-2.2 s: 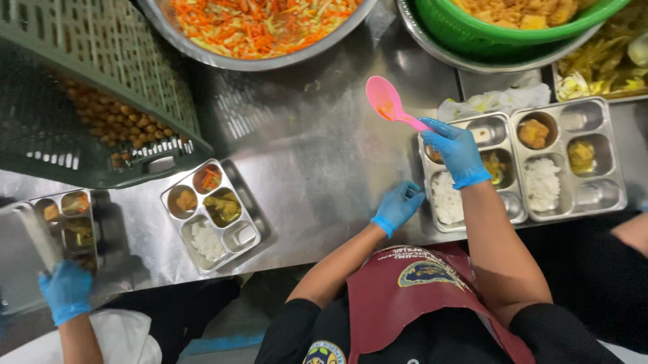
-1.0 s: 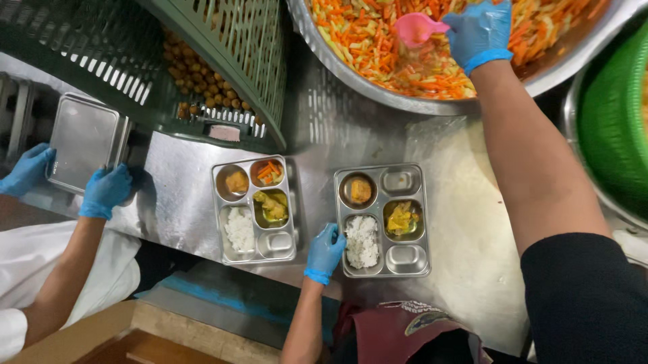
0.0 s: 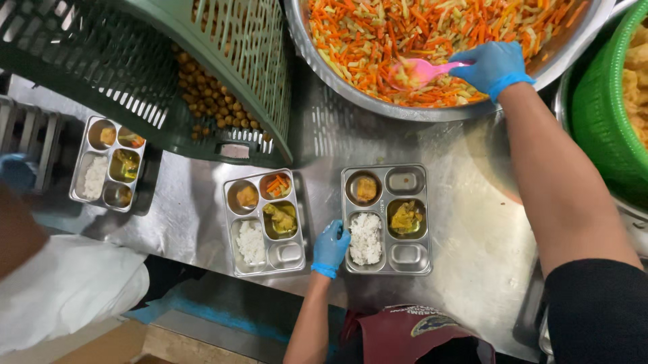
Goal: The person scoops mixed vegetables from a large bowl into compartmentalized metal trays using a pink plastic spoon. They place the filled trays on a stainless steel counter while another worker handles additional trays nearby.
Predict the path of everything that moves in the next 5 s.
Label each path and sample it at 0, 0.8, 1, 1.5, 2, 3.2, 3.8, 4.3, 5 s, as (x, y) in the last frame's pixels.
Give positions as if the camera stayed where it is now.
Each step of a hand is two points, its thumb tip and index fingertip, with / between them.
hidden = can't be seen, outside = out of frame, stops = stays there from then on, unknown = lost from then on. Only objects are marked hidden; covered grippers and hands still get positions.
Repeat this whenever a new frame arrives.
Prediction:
pink plastic spoon: (425, 71) (424, 183) (417, 189) (417, 194) (405, 197) (436, 234) (455, 227) (451, 205) (440, 220)
steel compartment tray with food: (386, 219) (385, 230) (383, 233) (381, 236) (362, 240) (323, 236) stops
left hand: (346, 230)/(342, 224) (345, 235)/(342, 225) (343, 238)/(340, 229) (341, 240)/(336, 228) (324, 244)/(318, 231) (396, 321)/(401, 320) (340, 336)/(344, 342) (352, 314)/(350, 313) (352, 317)/(347, 316)
right hand: (448, 74)/(453, 62) (454, 181)/(450, 176) (454, 196)/(438, 190) (459, 206)/(440, 199) (435, 212)/(431, 201) (465, 262)/(458, 244) (479, 253)/(471, 236) (479, 232)/(469, 216) (469, 248)/(460, 231)

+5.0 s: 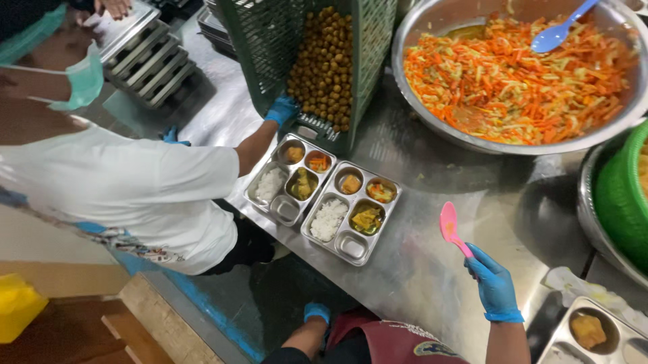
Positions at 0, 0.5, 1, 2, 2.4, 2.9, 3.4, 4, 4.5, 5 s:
pink plastic spoon: (453, 231) (457, 232) (453, 236) (474, 281) (506, 295) (545, 123) (478, 118) (498, 115) (499, 138) (441, 208)
steel compartment tray with food: (597, 339) (597, 339) (597, 339) (597, 339) (532, 318) (449, 234) (434, 202) (429, 221) (415, 231) (398, 234)
left hand: (337, 306)/(331, 306) (341, 296)/(335, 293) (342, 296)/(337, 297) (488, 329)/(484, 332) (458, 307)/(451, 298) (405, 243)/(402, 241) (394, 217)/(392, 215) (391, 225)/(387, 220) (372, 230)/(372, 224) (355, 229)/(354, 223)
right hand: (471, 261)/(468, 247) (475, 265)/(472, 251) (472, 267)/(469, 253) (490, 325)/(493, 310) (517, 339)/(521, 325) (575, 153)/(574, 147) (491, 120)/(492, 115) (527, 124)/(533, 117) (534, 151)/(538, 142) (472, 217)/(466, 212)

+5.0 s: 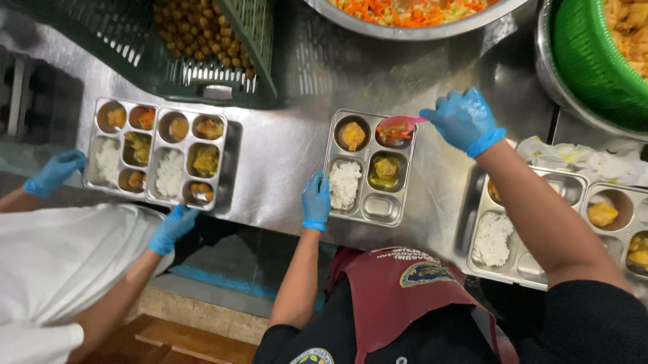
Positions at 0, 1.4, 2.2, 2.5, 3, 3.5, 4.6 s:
pink plastic spoon: (403, 123) (412, 157) (506, 195) (495, 128) outside outside (427, 91)
steel compartment tray with food: (369, 167) (279, 179) (278, 169) stops
steel compartment tray with food: (524, 226) (524, 226) (516, 224) (463, 208) (394, 172) (384, 161) (382, 167)
left hand: (324, 179)/(321, 172) (283, 185)/(273, 177) (474, 228)/(463, 228) (420, 207)/(411, 210) (351, 174)/(347, 172) (341, 167)/(338, 164) (341, 174)/(338, 170)
right hand: (438, 121)/(430, 117) (443, 187)/(438, 171) (525, 235)/(526, 217) (527, 165)/(532, 147) outside outside (466, 88)/(464, 74)

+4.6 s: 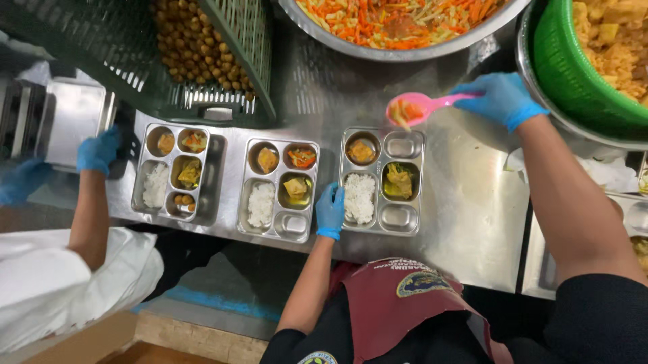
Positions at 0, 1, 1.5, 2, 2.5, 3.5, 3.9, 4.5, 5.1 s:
pink plastic spoon: (421, 107) (414, 142) (393, 153) (403, 145) (419, 144) (417, 147) (432, 152) (448, 162) (455, 167)
steel compartment tray with food: (381, 181) (383, 187) (362, 194) (353, 192) (347, 189) (307, 189) stops
left hand: (341, 190)/(338, 185) (345, 214)/(354, 217) (319, 221)/(329, 223) (316, 221)/(327, 223) (319, 221)/(331, 222) (340, 235)/(346, 237) (367, 207)/(371, 208) (394, 217)/(401, 214) (436, 236)/(440, 234)
right hand: (458, 103)/(456, 90) (454, 146)/(443, 142) (430, 155)/(423, 150) (425, 162)/(427, 150) (432, 165)/(429, 153) (438, 171)/(434, 157) (447, 179)/(444, 165) (466, 189)/(460, 173) (481, 194)/(469, 176)

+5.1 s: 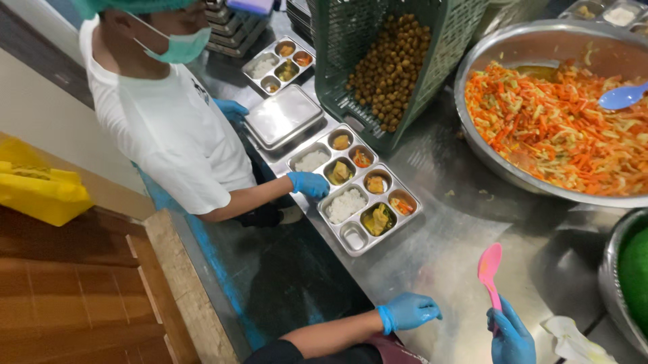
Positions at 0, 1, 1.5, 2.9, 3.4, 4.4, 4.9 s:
pink plastic spoon: (490, 274) (477, 233) hidden (480, 278) (465, 289) outside (561, 244)
steel compartment tray with food: hidden hidden hidden outside outside outside (471, 276)
left hand: (436, 313)/(439, 317) (400, 253)/(400, 261) (393, 256)/(389, 262) (422, 299)/(414, 301) (413, 311)/(399, 316) outside (422, 292)/(418, 289)
right hand: (497, 310)/(496, 292) (464, 248)/(471, 241) unknown

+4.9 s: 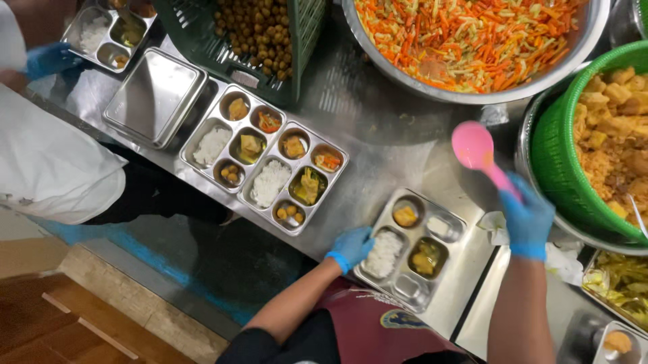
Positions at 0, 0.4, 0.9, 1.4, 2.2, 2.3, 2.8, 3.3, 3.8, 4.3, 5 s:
pink plastic spoon: (483, 157) (459, 46) (431, 63) (448, 51) (451, 99) (446, 126) (420, 188) (428, 191) (407, 191) (412, 188) (382, 195)
steel compartment tray with food: (411, 250) (389, 178) (389, 172) (385, 184) (378, 204) (376, 208) (377, 219) (375, 221) (358, 215) (348, 207) (309, 188)
left hand: (374, 242)/(369, 239) (350, 206)/(346, 204) (348, 203)/(344, 199) (347, 203)/(343, 200) (340, 206)/(336, 201) (339, 206)/(336, 199) (333, 216)/(330, 204) (325, 233)/(330, 239) (308, 224)/(315, 231) (293, 219)/(300, 223) (257, 206)/(264, 212)
right hand: (504, 191)/(512, 178) (478, 51)/(481, 49) (447, 64)/(451, 55) (467, 56)/(475, 49) (480, 117)/(486, 107) (477, 144)/(481, 134) (450, 205)/(442, 199) (447, 212)/(451, 202) (427, 219)/(426, 209) (430, 220)/(428, 209) (405, 225)/(402, 214)

